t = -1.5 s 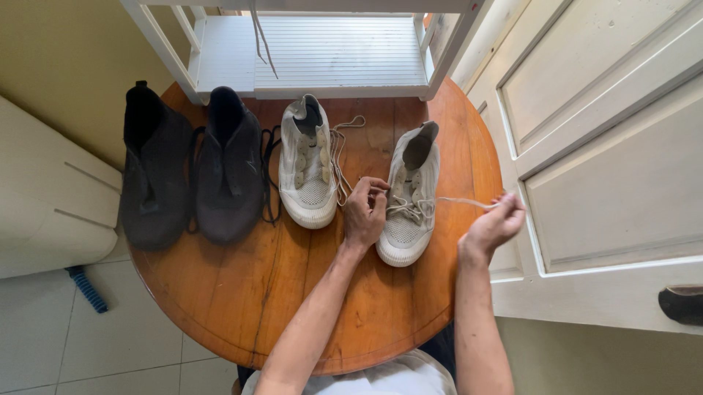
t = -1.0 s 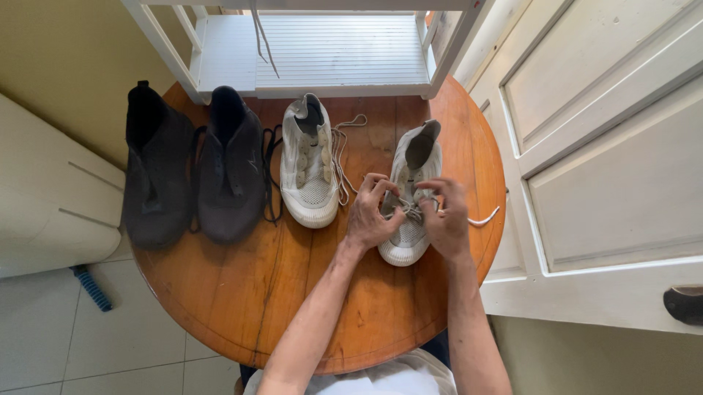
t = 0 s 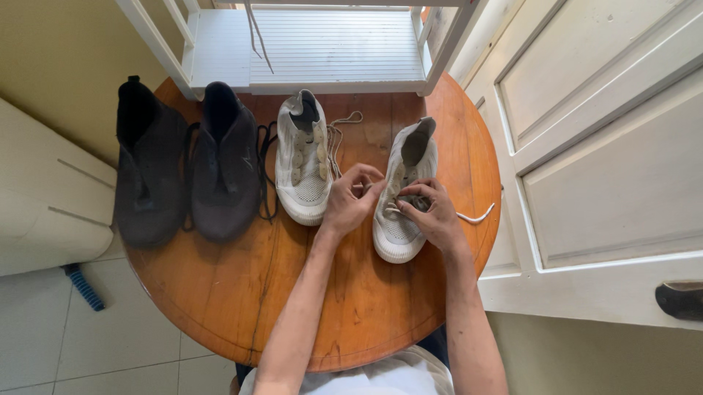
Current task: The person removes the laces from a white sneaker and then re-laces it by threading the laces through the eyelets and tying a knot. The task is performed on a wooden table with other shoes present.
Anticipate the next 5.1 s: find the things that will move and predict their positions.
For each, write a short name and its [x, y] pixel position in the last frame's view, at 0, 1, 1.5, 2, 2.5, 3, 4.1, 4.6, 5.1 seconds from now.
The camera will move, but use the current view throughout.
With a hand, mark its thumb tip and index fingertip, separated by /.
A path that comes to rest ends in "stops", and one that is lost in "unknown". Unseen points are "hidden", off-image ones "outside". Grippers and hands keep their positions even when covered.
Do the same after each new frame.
left hand: [384, 184]/[381, 179] [397, 206]/[390, 193] [394, 198]/[385, 184] [389, 193]/[380, 187] [394, 200]/[383, 193] stops
right hand: [399, 205]/[400, 197] [403, 202]/[404, 195] [408, 206]/[400, 188] [430, 200]/[431, 186] [403, 206]/[401, 194] [399, 202]/[399, 193] [440, 200]/[441, 181] [398, 203]/[398, 192] [396, 201]/[398, 195]

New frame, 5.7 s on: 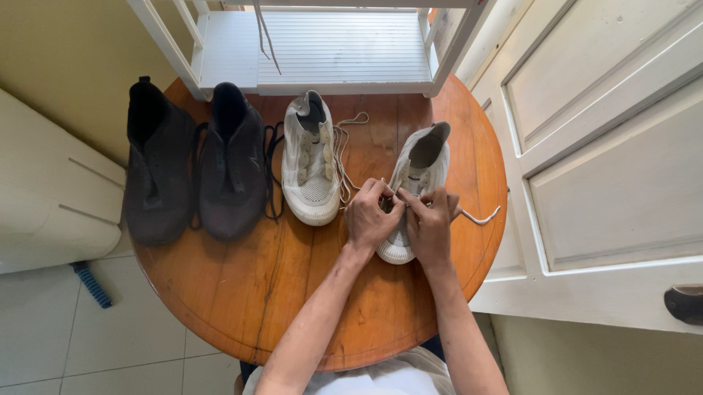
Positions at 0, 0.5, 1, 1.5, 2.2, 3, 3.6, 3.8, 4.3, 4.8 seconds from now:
off-white shoelace: [404, 201] [422, 201] [408, 200] [403, 199] [413, 201] [409, 202] stops
right hand: [407, 208]/[401, 191] [456, 202]/[455, 190] [405, 198]/[405, 189] [408, 207]/[396, 191] [435, 204]/[420, 185] [406, 202]/[403, 190] [417, 219]/[396, 193] [409, 211]/[399, 191] [403, 204]/[402, 190] [404, 201]/[403, 193]

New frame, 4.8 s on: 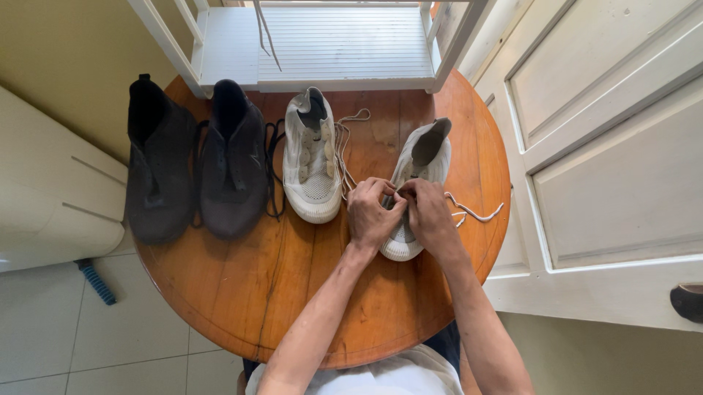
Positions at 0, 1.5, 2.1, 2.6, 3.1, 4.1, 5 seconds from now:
off-white shoelace: [408, 199] [411, 198] [416, 203] [443, 206] [423, 207] [425, 206] [410, 198]
left hand: [399, 195]/[393, 191] [402, 194]/[390, 191] [397, 192]/[389, 191] [407, 202]/[406, 199] [414, 209]/[407, 200] [421, 207]/[413, 195] [366, 176]/[367, 180]
right hand: [406, 197]/[405, 189] [409, 202]/[404, 188] [424, 194]/[416, 178] [465, 184]/[474, 171] [429, 203]/[422, 185] [447, 189]/[436, 195] [456, 193]/[437, 193]

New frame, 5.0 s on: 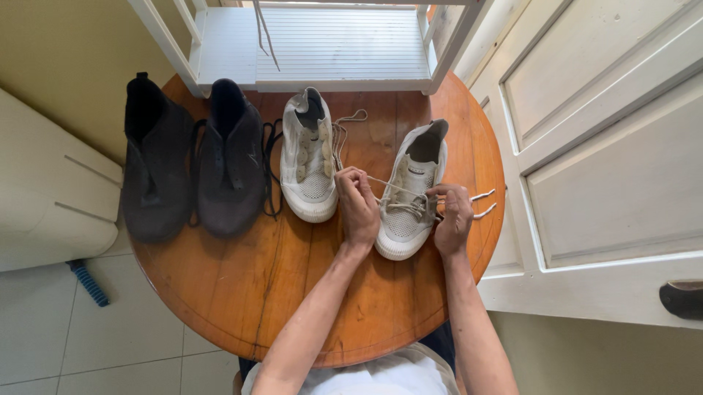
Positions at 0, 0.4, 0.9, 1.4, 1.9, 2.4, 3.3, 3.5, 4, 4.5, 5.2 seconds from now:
off-white shoelace: [406, 197] [418, 205] [409, 199] [400, 198] [416, 205] [403, 197] [413, 205] [414, 204] stops
left hand: [363, 176]/[364, 180] [410, 205]/[408, 191] [384, 179]/[383, 177] [366, 178]/[351, 154] [408, 204]/[404, 197] [368, 176]/[374, 177] [404, 195]/[397, 189] [409, 199]/[400, 196] [411, 205]/[403, 199] [406, 197]/[402, 191] [414, 206]/[411, 197]
right hand: [452, 192]/[433, 193] [453, 193]/[433, 193] [451, 192]/[432, 193] [449, 193]/[431, 193] [448, 193]/[431, 194] [448, 192]/[431, 193] [427, 194]/[431, 191] [422, 195]/[433, 192] [433, 198]/[435, 205] stops

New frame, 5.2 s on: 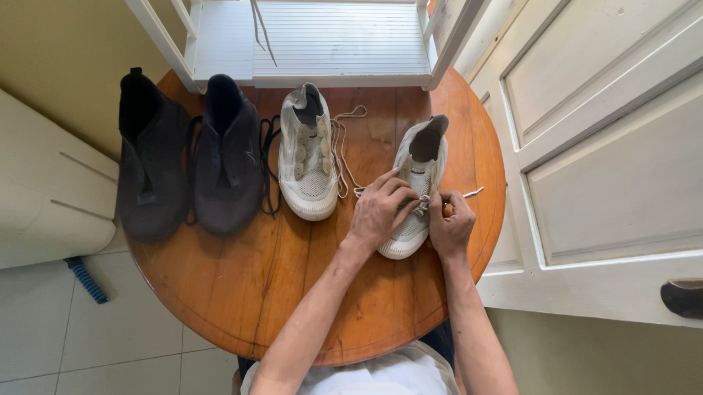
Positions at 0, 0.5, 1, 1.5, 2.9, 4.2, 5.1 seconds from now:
left hand: [416, 204]/[412, 195] [418, 201]/[421, 181] [421, 202]/[417, 192] [417, 202]/[416, 194] [415, 201]/[419, 193] [415, 199]/[421, 195] [400, 204]/[426, 193]

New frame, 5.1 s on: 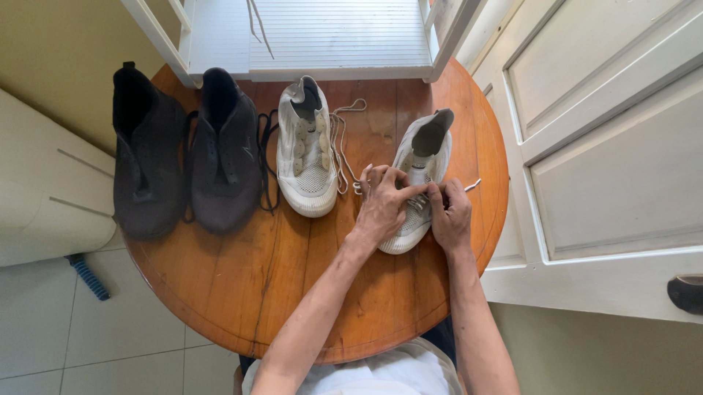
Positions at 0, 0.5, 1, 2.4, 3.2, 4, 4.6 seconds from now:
off-white shoelace: [420, 199] [422, 198] [423, 199] [423, 199] [412, 194] [399, 188] [412, 193]
left hand: [401, 200]/[426, 188] [418, 200]/[411, 193] [422, 198]/[418, 192] [421, 198]/[419, 191] [402, 172]/[396, 172] [293, 162]/[292, 155] [374, 159]/[376, 140]
right hand: [432, 185]/[435, 196] [431, 185]/[438, 198] [435, 187]/[434, 196] [431, 190]/[433, 194] [432, 188]/[437, 197] [476, 183]/[473, 214] [542, 184]/[513, 196]

